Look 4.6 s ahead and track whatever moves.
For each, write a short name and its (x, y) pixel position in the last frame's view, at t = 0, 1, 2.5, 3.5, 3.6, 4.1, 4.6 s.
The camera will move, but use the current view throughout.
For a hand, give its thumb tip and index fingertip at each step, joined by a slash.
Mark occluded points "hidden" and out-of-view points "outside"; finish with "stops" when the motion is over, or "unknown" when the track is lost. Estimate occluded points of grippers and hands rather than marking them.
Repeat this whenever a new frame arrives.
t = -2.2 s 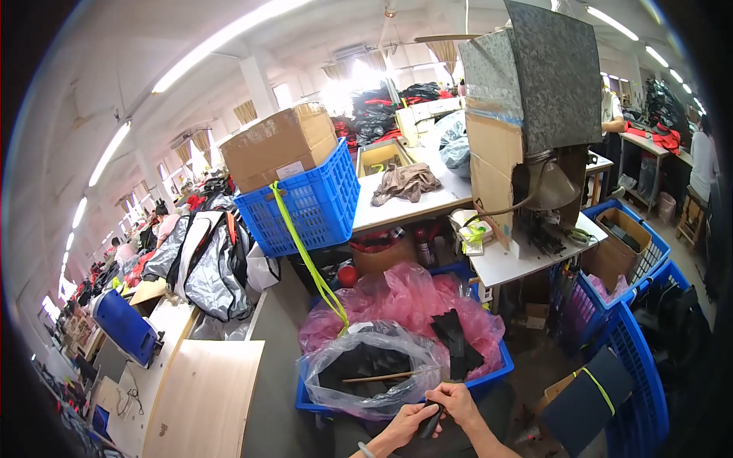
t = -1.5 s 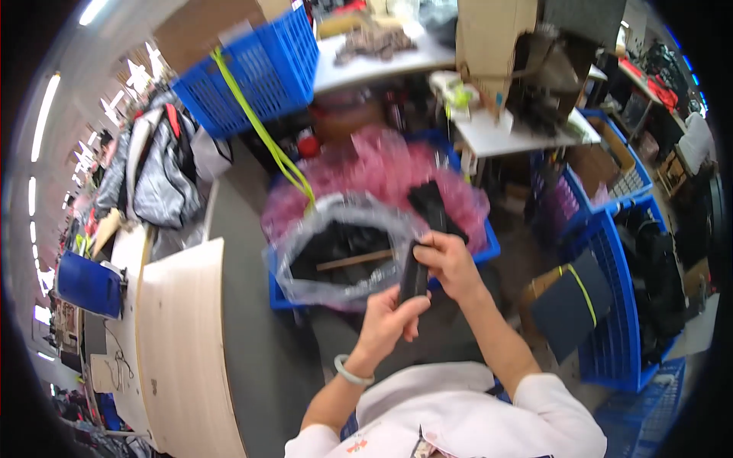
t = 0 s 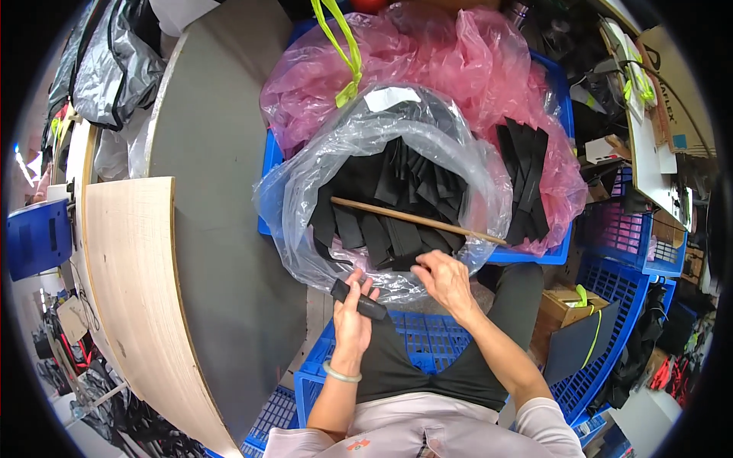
black fabric sleeve: (359, 300) (357, 265) (462, 246) (449, 211) (438, 203) (477, 197) (559, 243)
black webbing strap: hidden (369, 248) (542, 274) (689, 281) (686, 268) (673, 263) hidden
left hand: (352, 284)/(357, 274) (358, 262)/(351, 239) (467, 265)/(481, 215) (455, 218)/(459, 207) (450, 211)/(451, 198) (486, 213)/(498, 188) (563, 261)/(560, 250)
right hand: (415, 270)/(422, 267) (365, 245)/(370, 245) (581, 251)/(560, 267) (704, 278)/(700, 282) (707, 276)/(707, 270) unknown

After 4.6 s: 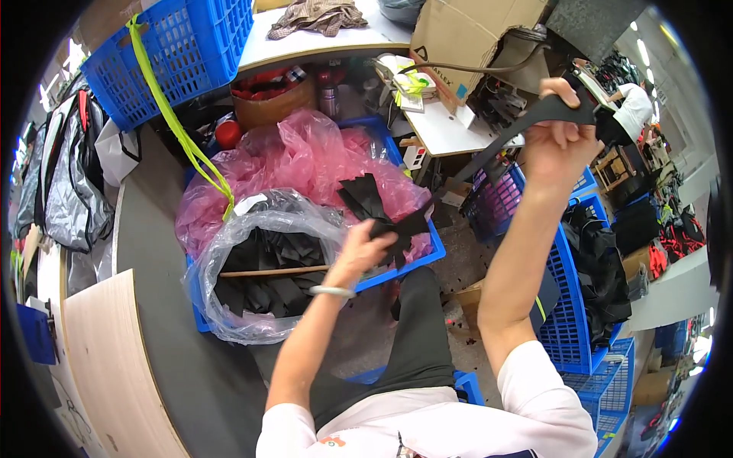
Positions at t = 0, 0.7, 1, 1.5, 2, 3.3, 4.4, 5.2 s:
black fabric sleeve: (380, 230) (332, 244) (317, 264) (329, 295) (324, 298) (327, 291) (346, 295) (408, 326)
black webbing strap: (504, 140) (393, 264) (383, 303) (396, 307) (373, 310) (363, 323) (389, 327) (420, 318)
left hand: (392, 240)/(387, 235) (361, 244)/(359, 230) (348, 256)/(346, 250) (316, 262)/(331, 267) (319, 270)/(324, 273) (325, 271)/(316, 262) (381, 283)/(391, 283) (431, 346)/(426, 327)
right hand: (584, 116)/(579, 118) (384, 235)/(385, 229) (360, 280)/(368, 256) (394, 293)/(398, 288) (380, 315)/(386, 312) (351, 335)/(348, 314) (394, 343)/(398, 317) (426, 343)/(411, 322)

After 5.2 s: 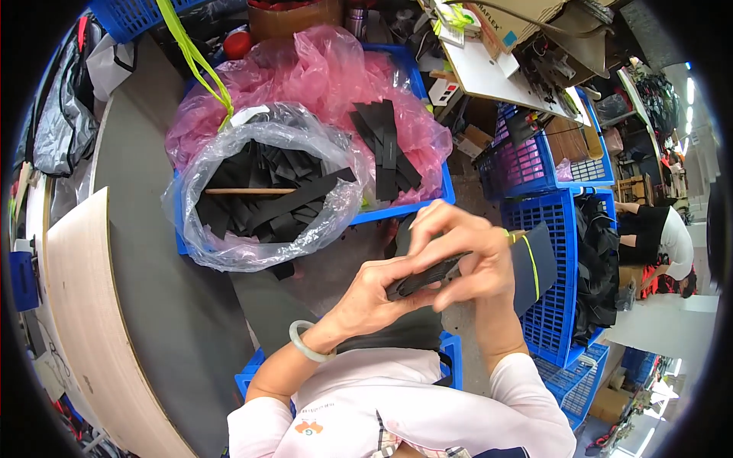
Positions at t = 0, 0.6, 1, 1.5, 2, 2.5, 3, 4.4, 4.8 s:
black fabric sleeve: (421, 278) (440, 266) (381, 209) (350, 199) (367, 141) (362, 142) (362, 142) hidden hidden
black webbing strap: (438, 271) (452, 258) (376, 188) (341, 192) (367, 141) (362, 142) (362, 142) hidden hidden
black fabric sleeve: hidden hidden hidden hidden hidden hidden (274, 221) (295, 219) (313, 231)
left hand: (433, 304)/(431, 279) (424, 303)/(428, 288) (397, 241)/(423, 254) (331, 174)/(361, 176) (276, 240)/(274, 237) (254, 252)/(244, 250) (269, 227)/(277, 219) (289, 216)/(285, 216) (300, 223)/(300, 224)
right hand: (434, 302)/(422, 273) (423, 285)/(434, 273) (397, 191)/(394, 186) (375, 232)/(388, 235) (382, 159)/(385, 152) (297, 177)/(300, 171) (310, 217)/(311, 216) (296, 216)/(290, 207) (319, 226)/(320, 224)

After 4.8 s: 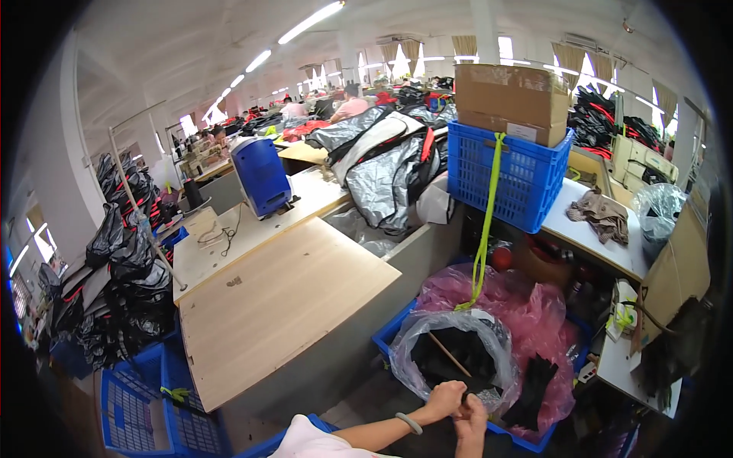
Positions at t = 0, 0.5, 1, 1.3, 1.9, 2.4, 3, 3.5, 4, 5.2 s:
black fabric sleeve: (466, 398) (486, 395) (493, 373) (473, 370) (490, 364) (505, 365) (501, 371) (498, 376) (500, 386) (494, 376)
left hand: (465, 390)/(463, 390) (481, 395)/(481, 394) (484, 380)/(487, 380) (465, 373)/(470, 374) (485, 376)/(486, 380) (503, 379)/(499, 382) (500, 374)/(495, 379) (497, 369)/(491, 375) (501, 380)/(496, 384) (494, 368)/(489, 371)
right hand: (471, 399)/(473, 398) (489, 402)/(490, 400) (497, 388)/(503, 383) (478, 383)/(489, 374) (497, 383)/(507, 380) (509, 388)/(520, 371) (509, 382)/(519, 369) (504, 395)/(512, 375) (502, 398)/(516, 381) (501, 383)/(504, 378)

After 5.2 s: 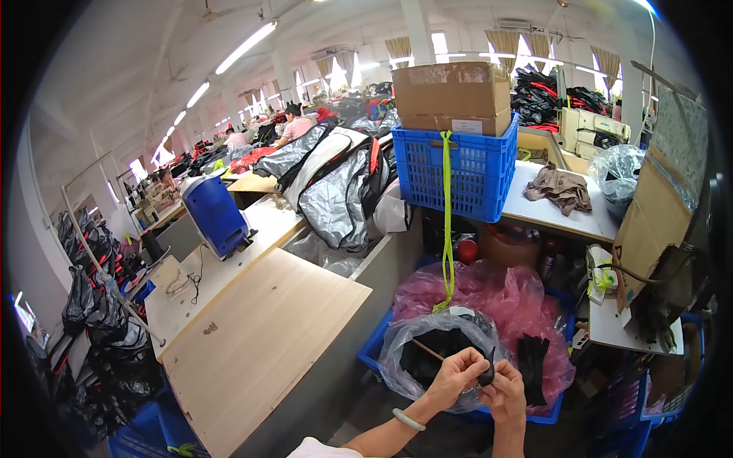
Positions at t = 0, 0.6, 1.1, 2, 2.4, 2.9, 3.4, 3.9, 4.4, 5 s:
black fabric sleeve: (487, 371) (493, 377) (500, 387) (495, 387) (485, 374) (490, 385) (472, 402) (464, 390) (465, 391) (450, 393)
left hand: (485, 364)/(481, 367) (492, 366)/(490, 369) (491, 389)/(498, 383) (486, 391)/(493, 389) (472, 381)/(478, 376) (472, 390)/(487, 377) (475, 376)/(488, 375) (477, 388)/(485, 388) (462, 368)/(464, 384) (462, 379)/(455, 390)
right hand: (495, 376)/(497, 370) (491, 388)/(491, 386) (506, 391)/(500, 392) (496, 391)/(497, 399) (502, 375)/(505, 371) (507, 388)/(504, 383) (470, 413)/(463, 411) (462, 401)/(464, 401) (474, 396)/(468, 401) (453, 416)/(454, 412)

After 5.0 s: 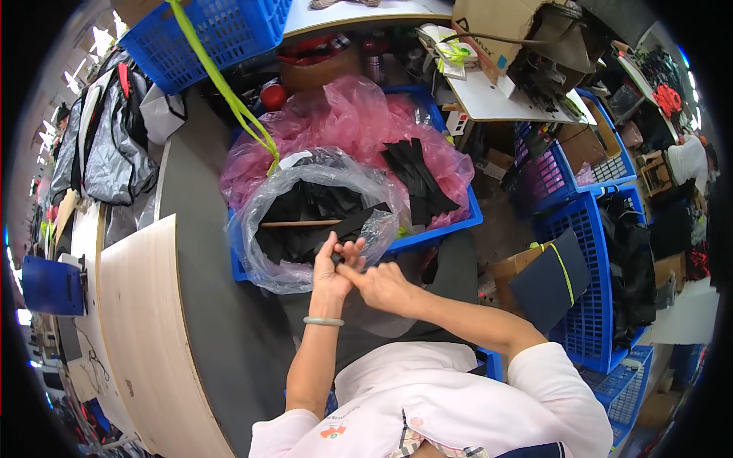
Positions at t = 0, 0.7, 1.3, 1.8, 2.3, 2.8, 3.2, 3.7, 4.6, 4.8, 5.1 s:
black fabric sleeve: (339, 260) (297, 272) (263, 275) (258, 274) (244, 251) (268, 245) (287, 237) (274, 243) (276, 237) (268, 237) (244, 254)
wooden stick: (304, 223) (310, 226) (302, 228) (326, 266) (322, 267) (297, 253) (302, 242) (310, 252) (324, 257) (316, 261) (337, 231)
left hand: (340, 235)/(342, 253) (267, 254)/(282, 264) (232, 268)/(249, 275) (229, 257)/(246, 271) (246, 233)/(273, 250) (243, 249)/(283, 243) (261, 242)/(298, 238) (260, 242)/(277, 232) (287, 224)/(291, 224) (271, 223)/(276, 224) (243, 244)/(256, 252)
right hand: (364, 283)/(362, 277) (354, 226)/(353, 220) (339, 216)/(329, 205) (372, 269)/(357, 254) (373, 273)/(379, 274) (344, 279)/(342, 287) (352, 272)/(351, 281) (365, 270)/(366, 278) (368, 272)/(372, 275) (371, 281)/(373, 288) (371, 228)/(378, 225)

